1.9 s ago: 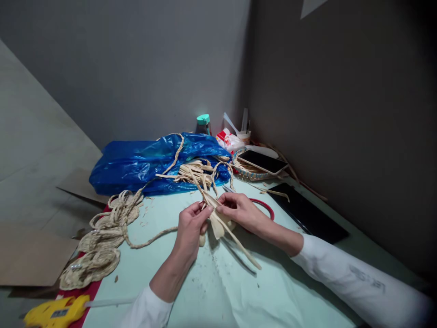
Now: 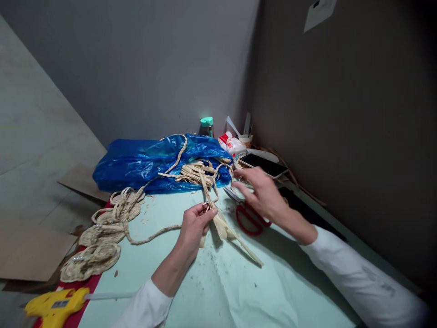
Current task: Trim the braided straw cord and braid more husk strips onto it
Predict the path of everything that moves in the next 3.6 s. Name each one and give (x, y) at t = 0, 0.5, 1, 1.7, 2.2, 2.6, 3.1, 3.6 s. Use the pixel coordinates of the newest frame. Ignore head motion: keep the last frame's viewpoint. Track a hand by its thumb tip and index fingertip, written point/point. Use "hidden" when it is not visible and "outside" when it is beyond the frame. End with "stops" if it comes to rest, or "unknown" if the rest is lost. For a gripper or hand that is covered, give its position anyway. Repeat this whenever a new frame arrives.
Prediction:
pale husk strip: hidden (243, 204) (247, 230) (251, 237) (252, 233) (257, 238) (239, 259) (220, 260)
left hand: (220, 209)/(216, 212) (217, 204)/(218, 205) (217, 203)/(218, 200) (218, 208)/(217, 206) (218, 208)/(215, 210) (217, 212)/(214, 218) (219, 212)/(219, 214) (217, 207)/(212, 209)
right hand: (236, 183)/(234, 177) (235, 186)/(236, 189) (229, 218)/(232, 222) (220, 212)/(217, 215) (225, 218)/(220, 222) (228, 215)/(231, 221) (220, 220)/(221, 224) (211, 240)/(211, 237)

